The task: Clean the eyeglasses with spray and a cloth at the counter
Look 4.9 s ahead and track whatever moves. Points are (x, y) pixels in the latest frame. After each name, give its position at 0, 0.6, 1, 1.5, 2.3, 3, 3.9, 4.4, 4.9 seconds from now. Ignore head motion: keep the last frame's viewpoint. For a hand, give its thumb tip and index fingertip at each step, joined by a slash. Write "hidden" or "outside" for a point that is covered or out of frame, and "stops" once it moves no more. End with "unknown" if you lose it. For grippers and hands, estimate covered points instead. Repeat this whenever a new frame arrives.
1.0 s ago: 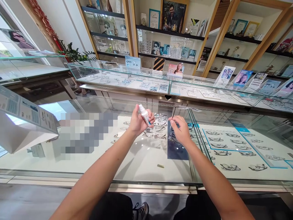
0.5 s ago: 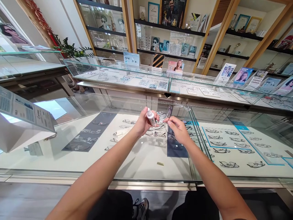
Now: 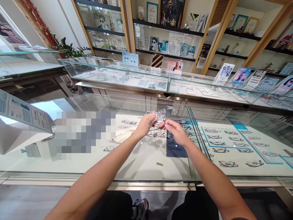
small white spray bottle: (154, 119) (156, 119) (158, 123) (148, 114) (134, 112) (124, 111) stops
thin dark-framed eyeglasses: (166, 120) (167, 117) (171, 116) (171, 115) (171, 115) (171, 116) (170, 117) (170, 116) (165, 120)
cream cleaning cloth: (124, 134) (124, 134) (124, 134) (124, 134) (124, 134) (123, 139) (127, 132) (130, 114) (153, 117)
left hand: (157, 113)/(156, 123) (157, 113)/(157, 123) (163, 121)/(158, 129) (153, 111)/(152, 117) unknown
right hand: (164, 124)/(159, 129) (167, 122)/(162, 126) (171, 118)/(166, 121) (172, 117)/(167, 120) (172, 117)/(167, 121) (172, 117)/(168, 120) (172, 117)/(168, 121) (171, 118)/(168, 122) (166, 123)/(161, 127)

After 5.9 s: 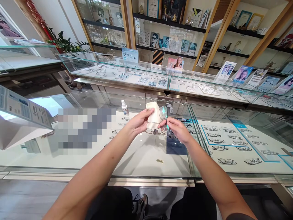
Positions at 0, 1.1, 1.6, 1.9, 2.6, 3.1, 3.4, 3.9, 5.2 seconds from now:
thin dark-framed eyeglasses: (166, 119) (165, 119) (165, 120) (165, 120) (169, 111) (175, 95) (171, 95) (171, 93) (173, 92)
cream cleaning cloth: (154, 115) (159, 113) (160, 113) (162, 115) (165, 108) (174, 81) (170, 77) (169, 74) (170, 78)
left hand: (156, 110)/(156, 111) (159, 113)/(158, 111) (164, 116)/(156, 109) (164, 116)/(163, 119) (165, 103)/(163, 106) (176, 94)/(170, 87) (167, 79)/(165, 87) (171, 94)/(167, 86) (167, 89)/(165, 87)
right hand: (167, 122)/(162, 127) (163, 125)/(158, 128) (162, 125)/(157, 129) (163, 125)/(160, 131) (165, 115)/(164, 124) (174, 96)/(172, 104) (168, 97)/(167, 107) (170, 95)/(168, 104) (172, 93)/(170, 103)

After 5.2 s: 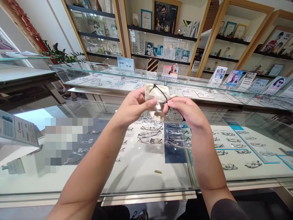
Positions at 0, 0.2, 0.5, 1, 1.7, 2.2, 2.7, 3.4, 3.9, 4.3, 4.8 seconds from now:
thin dark-framed eyeglasses: (167, 103) (165, 103) (164, 104) (164, 103) (167, 104) (166, 104) (166, 102) (175, 89) (167, 89) (168, 90) (170, 89)
cream cleaning cloth: (157, 100) (156, 98) (156, 99) (155, 98) (157, 100) (156, 98) (156, 97) (157, 101) (160, 115) (161, 112) (166, 108)
left hand: (160, 101)/(159, 98) (166, 102)/(161, 96) (155, 91)/(157, 97) (164, 103)/(160, 96) (161, 105)/(159, 99) (161, 96)/(159, 98) (163, 102)/(160, 95) (153, 86)/(159, 96) (167, 95)/(165, 107) (170, 103)/(166, 104) (170, 101)/(170, 100)
right hand: (165, 104)/(165, 114) (162, 105)/(161, 115) (161, 107)/(161, 117) (161, 106)/(161, 116) (165, 105)/(166, 115) (161, 107)/(162, 117) (162, 105)/(162, 115) (176, 90)/(170, 96) (166, 93)/(157, 92) (166, 91)/(157, 92) (170, 89)/(163, 90)

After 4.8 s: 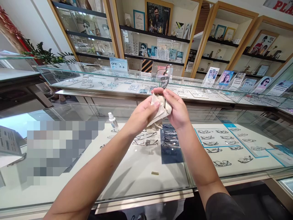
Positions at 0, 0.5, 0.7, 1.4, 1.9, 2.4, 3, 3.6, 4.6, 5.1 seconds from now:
thin dark-framed eyeglasses: (163, 90) (157, 90) (156, 91) (161, 91) (159, 93) (158, 92) (163, 91) (160, 92) (161, 92) (170, 88)
cream cleaning cloth: (159, 109) (151, 108) (150, 108) (156, 108) (155, 110) (156, 111) (158, 110) (155, 111) (156, 109) (152, 111)
left hand: (163, 102)/(163, 101) (157, 96)/(155, 100) (151, 92)/(152, 104) (165, 104)/(163, 100) (158, 96)/(157, 107) (165, 104)/(160, 105) (167, 111)/(165, 102) (159, 97)/(159, 108) (165, 110)/(163, 105) (148, 94)/(152, 104)
right hand: (163, 90)/(155, 91) (154, 94)/(145, 92) (154, 95)/(144, 94) (161, 92)/(163, 97) (160, 93)/(160, 97) (159, 93)/(159, 98) (163, 90)/(164, 96) (158, 93)/(161, 98) (161, 91)/(162, 96) (170, 88)/(170, 93)

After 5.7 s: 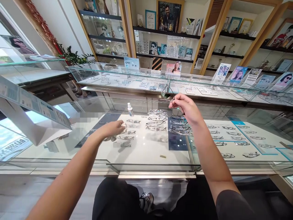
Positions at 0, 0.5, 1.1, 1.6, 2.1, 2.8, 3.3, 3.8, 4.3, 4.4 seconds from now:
thin dark-framed eyeglasses: (172, 101) (176, 95) (179, 93) (166, 79) stops
left hand: (129, 126)/(123, 127) (173, 103)/(165, 79) (177, 100)/(172, 83) (161, 83)/(150, 69) (162, 84)/(151, 69) (162, 85)/(154, 73) (164, 86)/(154, 73) (163, 85)/(154, 73) (161, 84)/(154, 74) (161, 85)/(154, 74)
right hand: (173, 100)/(175, 104) (178, 95)/(180, 98) (181, 94)/(184, 98) (173, 90)/(181, 78) (176, 87)/(183, 75) (177, 87)/(181, 80) stops

